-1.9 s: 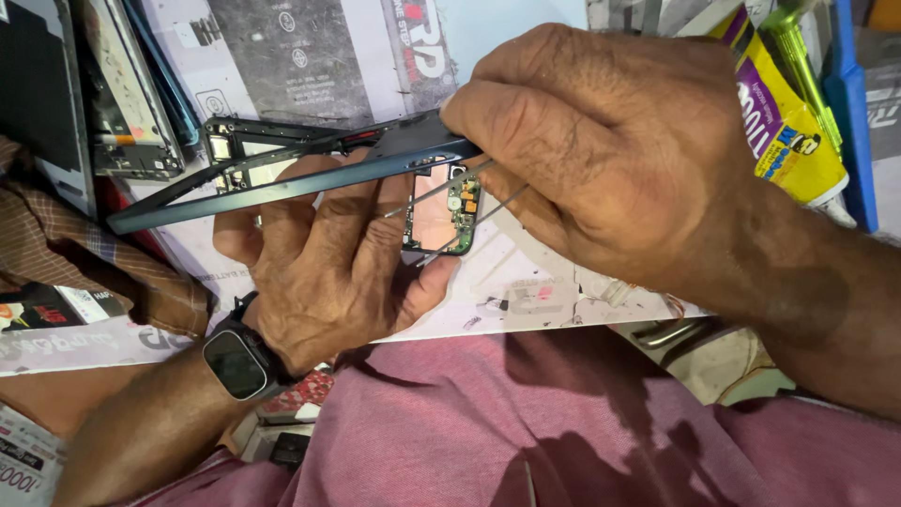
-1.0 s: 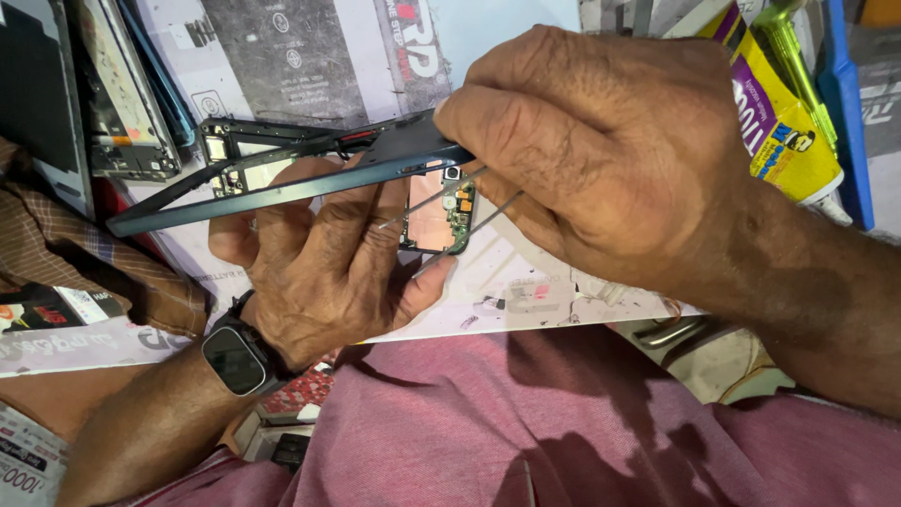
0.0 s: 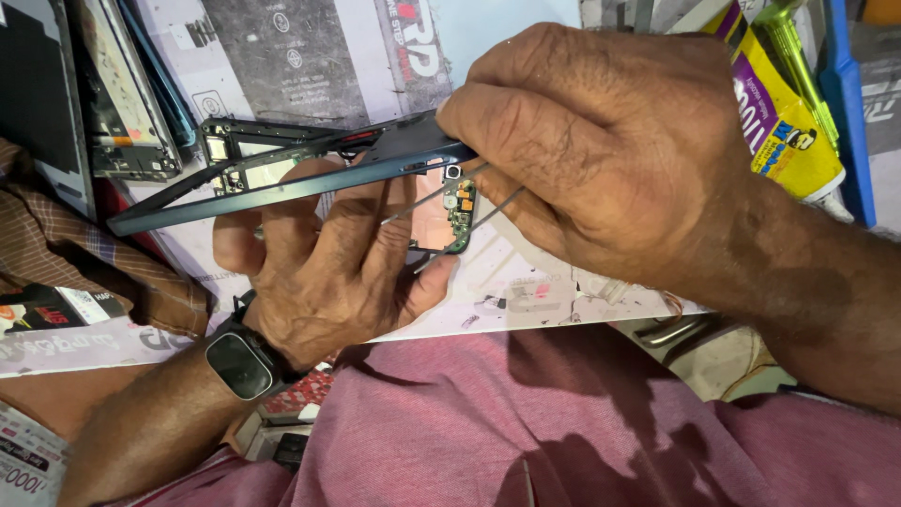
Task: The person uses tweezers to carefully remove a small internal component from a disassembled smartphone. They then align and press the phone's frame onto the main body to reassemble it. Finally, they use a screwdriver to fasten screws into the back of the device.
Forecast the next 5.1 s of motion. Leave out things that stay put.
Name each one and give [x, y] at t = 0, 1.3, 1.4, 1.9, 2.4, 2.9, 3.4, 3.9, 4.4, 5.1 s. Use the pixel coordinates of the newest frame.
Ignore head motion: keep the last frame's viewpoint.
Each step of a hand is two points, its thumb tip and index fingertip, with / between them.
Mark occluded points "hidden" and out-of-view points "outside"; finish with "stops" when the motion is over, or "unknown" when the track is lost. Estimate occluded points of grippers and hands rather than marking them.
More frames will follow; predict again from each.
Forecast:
left hand: [450, 262]/[402, 167] [439, 266]/[397, 167] [440, 266]/[396, 165] [438, 262]/[397, 172] [440, 264]/[401, 171] [431, 272]/[395, 173] [445, 264]/[392, 172] [440, 268]/[396, 176] [445, 265]/[393, 172] [467, 262]/[402, 162]
right hand: [459, 156]/[469, 115] [470, 166]/[470, 121] [466, 167]/[465, 118] [482, 156]/[480, 119] [486, 137]/[479, 117] [481, 141]/[479, 121] [482, 154]/[474, 122] [477, 144]/[474, 121] [477, 140]/[469, 117] [462, 135]/[459, 119]

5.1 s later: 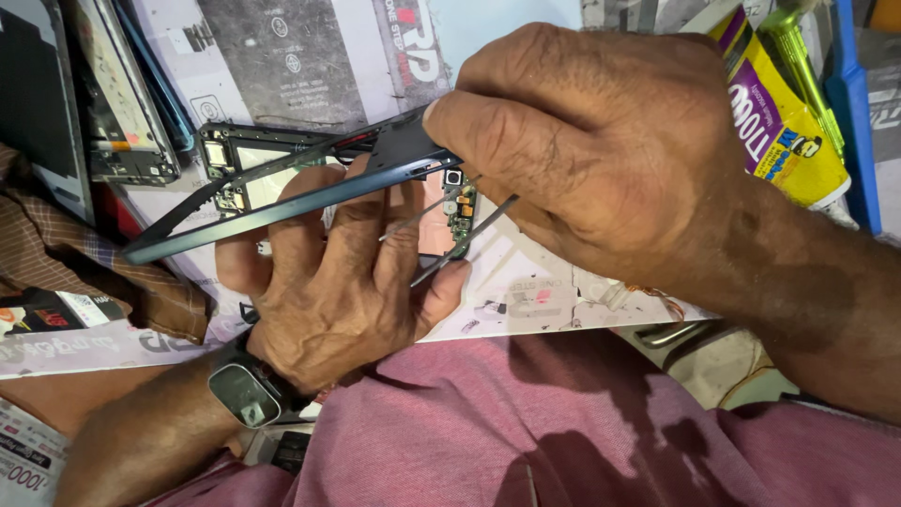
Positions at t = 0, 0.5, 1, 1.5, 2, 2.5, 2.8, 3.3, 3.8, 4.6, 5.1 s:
blue phone frame: [296, 201] [291, 200] [292, 198] [300, 202] [282, 193] [280, 193] [281, 193] [256, 153] [250, 155] [254, 158] [257, 166]
metal tweezers: [477, 201] [476, 200] [484, 199] [488, 202] [489, 195] [483, 199] [482, 200] [489, 179] [492, 173] [469, 167] [464, 173]
left hand: [463, 265]/[398, 165] [451, 276]/[389, 176] [452, 271]/[386, 169] [448, 273]/[389, 171] [440, 269]/[387, 172] [443, 270]/[394, 171] [447, 267]/[398, 172] [437, 256]/[385, 178] [431, 248]/[376, 176] [435, 253]/[381, 185] [438, 257]/[382, 190]
right hand: [456, 138]/[452, 123] [454, 140]/[453, 121] [463, 144]/[459, 119] [464, 147]/[459, 122] [466, 141]/[454, 107] [457, 142]/[451, 109] [456, 145]/[449, 114] [458, 126]/[450, 85] [457, 120]/[439, 81] [461, 128]/[442, 92] [465, 119]/[429, 79]

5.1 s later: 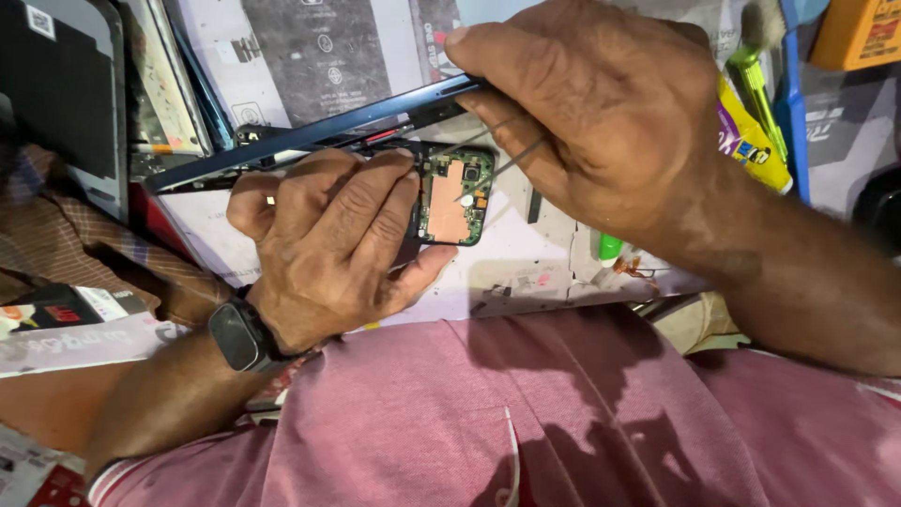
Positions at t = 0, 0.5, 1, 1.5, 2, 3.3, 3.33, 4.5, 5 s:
left hand: [453, 241]/[405, 174] [439, 239]/[405, 167] [447, 237]/[411, 165] [447, 236]/[409, 163] [462, 234]/[411, 161] [459, 247]/[412, 174] [461, 246]/[413, 173] [455, 248]/[421, 160] [452, 254]/[421, 173]
right hand: [503, 100]/[485, 56] [500, 103]/[487, 56] [489, 101]/[479, 57] [486, 107]/[470, 59] [483, 104]/[472, 61] [483, 111]/[468, 71] [484, 111]/[468, 71] [489, 119]/[475, 70] [493, 114]/[475, 68]

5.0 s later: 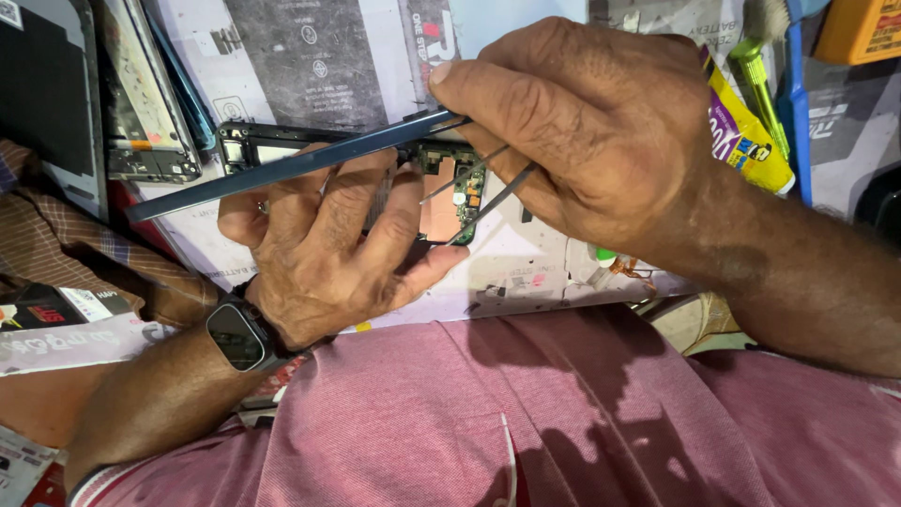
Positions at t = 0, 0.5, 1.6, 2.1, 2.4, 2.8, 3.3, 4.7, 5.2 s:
blue phone frame: [300, 163] [298, 164] [296, 164] [295, 166] [298, 166] [305, 172] [310, 175] stops
left hand: [446, 256]/[413, 174] [444, 258]/[415, 169] [438, 252]/[388, 192] [438, 255]/[397, 177] [443, 255]/[393, 168] [444, 254]/[395, 170] [437, 256]/[391, 168] [449, 248]/[401, 162] [450, 238]/[398, 167]
right hand: [483, 119]/[461, 75] [489, 121]/[459, 80] [493, 124]/[464, 77] [495, 122]/[461, 82] [503, 123]/[461, 79] [489, 123]/[459, 81] [501, 121]/[459, 84] stops

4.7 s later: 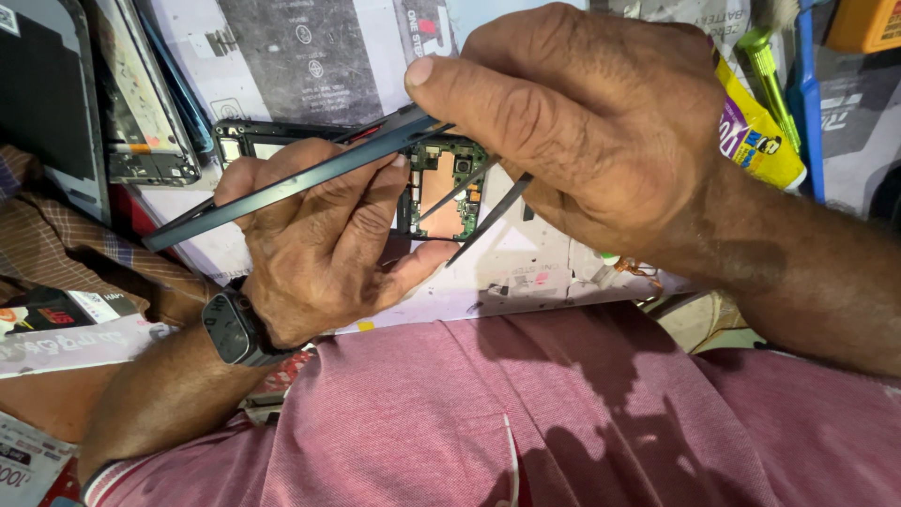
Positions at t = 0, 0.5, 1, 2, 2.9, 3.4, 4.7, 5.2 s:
right hand: [496, 128]/[439, 77] [496, 124]/[444, 70] [496, 112]/[445, 73] [500, 109]/[444, 68] [489, 114]/[436, 78] [500, 131]/[434, 87] [501, 115]/[440, 87] [480, 127]/[453, 78]

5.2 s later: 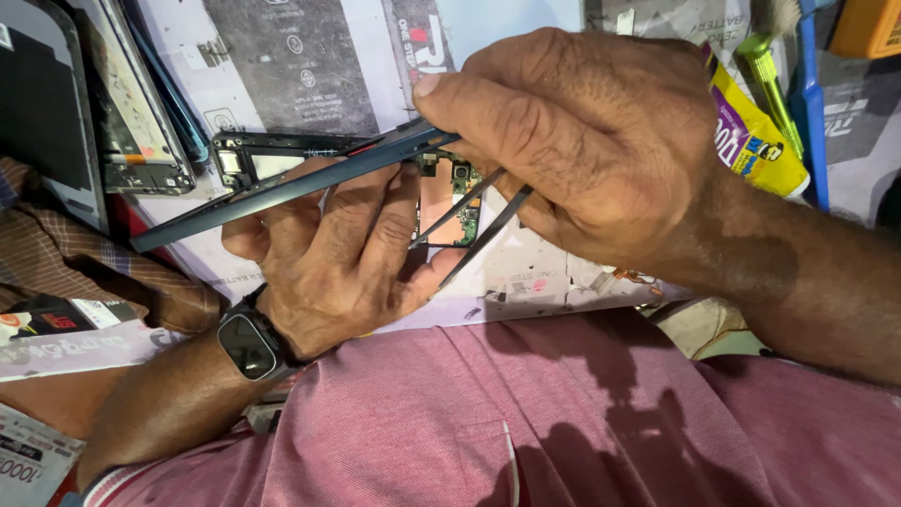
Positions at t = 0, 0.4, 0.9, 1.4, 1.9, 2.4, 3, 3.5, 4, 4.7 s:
left hand: [446, 256]/[400, 173] [442, 261]/[403, 172] [440, 257]/[403, 185] [444, 256]/[399, 184] [448, 254]/[401, 184] [452, 252]/[398, 174] [443, 257]/[405, 175] [437, 252]/[402, 174] [448, 241]/[390, 195] [446, 245]/[403, 180]

